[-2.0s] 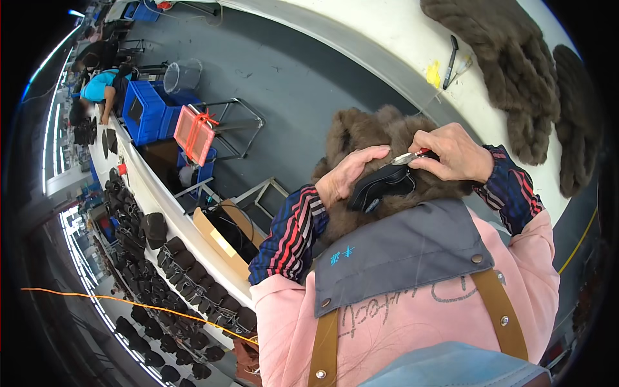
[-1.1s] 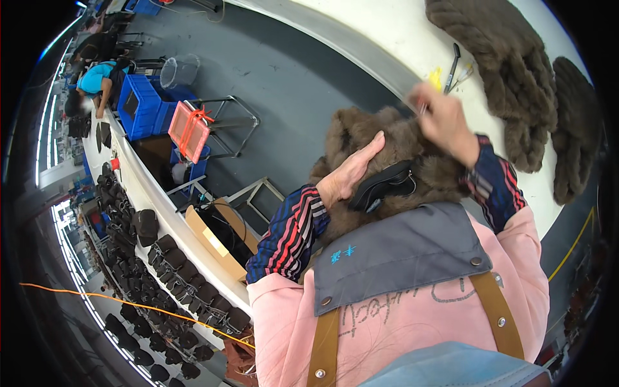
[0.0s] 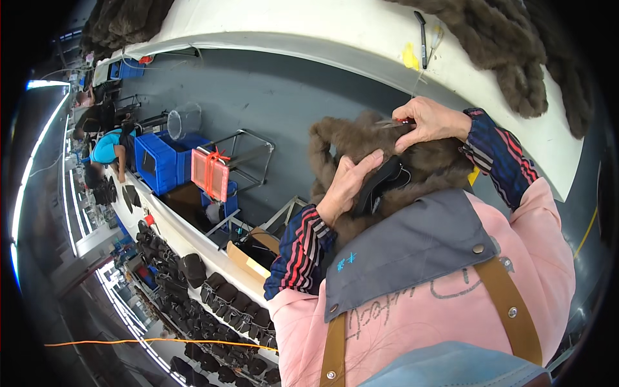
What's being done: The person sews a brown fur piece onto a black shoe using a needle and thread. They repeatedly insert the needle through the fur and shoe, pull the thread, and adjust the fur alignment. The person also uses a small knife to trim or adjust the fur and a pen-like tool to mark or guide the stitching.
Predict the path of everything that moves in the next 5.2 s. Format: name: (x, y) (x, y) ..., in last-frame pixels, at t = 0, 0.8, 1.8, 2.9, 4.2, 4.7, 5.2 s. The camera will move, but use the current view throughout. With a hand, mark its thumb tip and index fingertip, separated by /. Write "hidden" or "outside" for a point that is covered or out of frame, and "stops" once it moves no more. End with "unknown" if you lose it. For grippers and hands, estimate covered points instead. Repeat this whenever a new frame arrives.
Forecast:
brown fur piece with black trim: (382, 169) (405, 160) (460, 144) (452, 145) (447, 142) stops
red-handled thread snips: (399, 122) (440, 121) (487, 131) (480, 126) (477, 128) (476, 129) (480, 122)
left hand: (383, 157)/(386, 160) (408, 142)/(413, 148) (462, 127)/(468, 137) (452, 156)/(446, 136) (447, 120)/(448, 136) (438, 141)/(445, 137) (447, 128)/(456, 136)
right hand: (401, 150)/(414, 130) (436, 134)/(434, 114) (491, 139)/(495, 128) (482, 134)/(483, 126) (479, 136)/(482, 126) (477, 138)/(481, 126) (480, 131)/(480, 125)

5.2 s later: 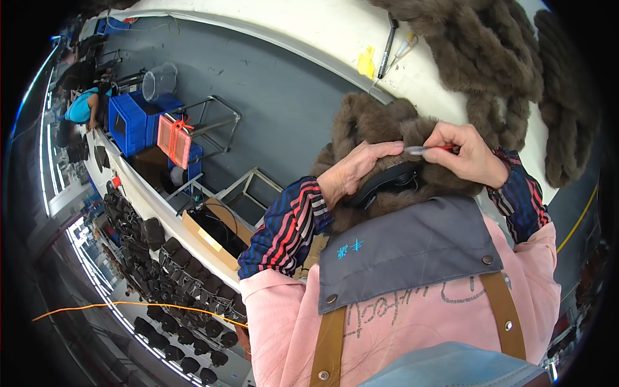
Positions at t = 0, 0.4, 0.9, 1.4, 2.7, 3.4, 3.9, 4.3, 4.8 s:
red-handled thread snips: (432, 150) (425, 159) (422, 155) (423, 152) (420, 158) (423, 159) (426, 162) stops
left hand: (396, 145)/(406, 154) (392, 146)/(404, 154) (390, 149)/(403, 152) (392, 148)/(407, 154) (394, 152)/(407, 153) (397, 159)/(409, 155) (397, 151)/(409, 156) stops
right hand: (429, 160)/(433, 153) (426, 166)/(434, 157) (423, 163)/(430, 153) (423, 161)/(430, 151) (421, 167)/(427, 155) (423, 168)/(430, 158) (427, 171)/(435, 161) stops

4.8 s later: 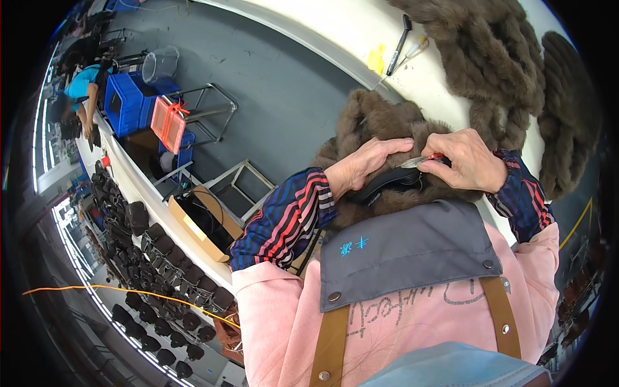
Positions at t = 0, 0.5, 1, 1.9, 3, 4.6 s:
brown fur piece with black trim: (392, 163) (395, 162) (392, 156) (387, 162) (380, 157) (334, 160)
white and yellow pen-like needle tool: (411, 52) (411, 52) (411, 52) (411, 52) (411, 52) (434, 75)
left hand: (403, 149)/(414, 152) (402, 148)/(413, 148) (409, 169)/(367, 174) (399, 144)/(378, 161) (365, 120)/(381, 135) (322, 145)/(333, 151)
right hand: (427, 167)/(436, 156) (429, 166)/(437, 156) (431, 163)/(439, 155) (424, 164)/(432, 152) (417, 75)/(418, 75) (430, 72)/(428, 77)

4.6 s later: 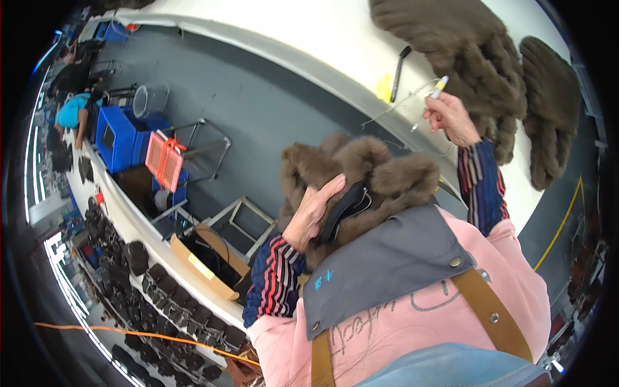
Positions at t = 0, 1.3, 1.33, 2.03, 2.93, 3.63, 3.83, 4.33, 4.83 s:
brown fur piece with black trim: (354, 188) (352, 199) (352, 198) (351, 200) (349, 195) stops
white and yellow pen-like needle tool: (432, 99) (347, 154) (348, 154) (341, 157) (347, 146) (347, 146) (351, 143) (357, 141) (356, 145)
left hand: (344, 174)/(351, 179) (349, 182)/(359, 183) (349, 182)/(359, 184) (356, 181)/(366, 187) (352, 177)/(365, 179) (354, 174)/(365, 182) (354, 170)/(359, 187) (356, 193)/(326, 201) (354, 190)/(327, 202)
right hand: (430, 97)/(428, 102) (345, 163)/(344, 166) (345, 163)/(345, 166) (341, 174)/(346, 173) (345, 156)/(348, 161) (345, 157)/(349, 160) (346, 152)/(352, 158) (352, 148)/(357, 154) (351, 155)/(355, 159)

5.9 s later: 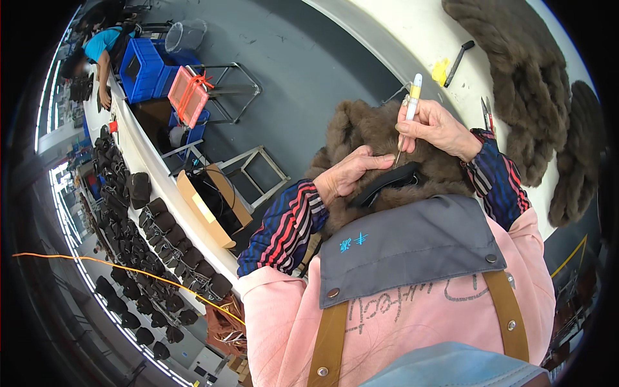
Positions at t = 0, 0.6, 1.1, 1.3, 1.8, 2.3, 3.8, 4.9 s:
white and yellow pen-like needle tool: (410, 113) (415, 107) (427, 114) (427, 114) (425, 113) (418, 112) (426, 117) (426, 128)
left hand: (394, 157)/(385, 170) (395, 157)/(385, 161) (391, 146)/(384, 156) (393, 145)/(386, 155) (393, 144)/(382, 155) (394, 144)/(383, 156) (397, 151)/(381, 162) (412, 175)/(376, 177)
right hand: (400, 124)/(402, 130) (406, 113)/(407, 118) (414, 125)/(414, 126) (413, 124)/(413, 125) (411, 125)/(411, 127) (406, 123)/(408, 124) (415, 126)/(415, 129) (414, 147)/(418, 146)

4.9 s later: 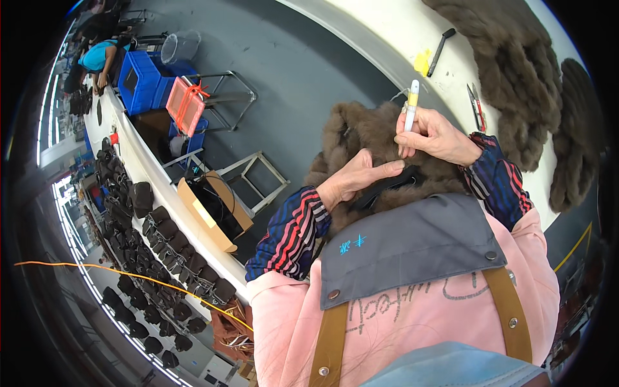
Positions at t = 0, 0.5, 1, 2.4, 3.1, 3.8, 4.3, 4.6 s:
white and yellow pen-like needle tool: (409, 118) (424, 108) (420, 107) (416, 106) (412, 110) (429, 103) (427, 112) (423, 111)
left hand: (400, 166)/(365, 171) (401, 157)/(391, 170) (400, 152)/(397, 165) (395, 150)/(389, 160) (397, 149)/(405, 157) (407, 152)/(385, 169) (401, 143)/(403, 159) (391, 163)/(396, 152)
right hand: (399, 138)/(402, 136) (415, 126)/(414, 130) (408, 130)/(410, 133) (405, 126)/(408, 134) (401, 133)/(406, 140) (416, 121)/(417, 130) (414, 130)/(415, 135) (409, 130)/(411, 136)

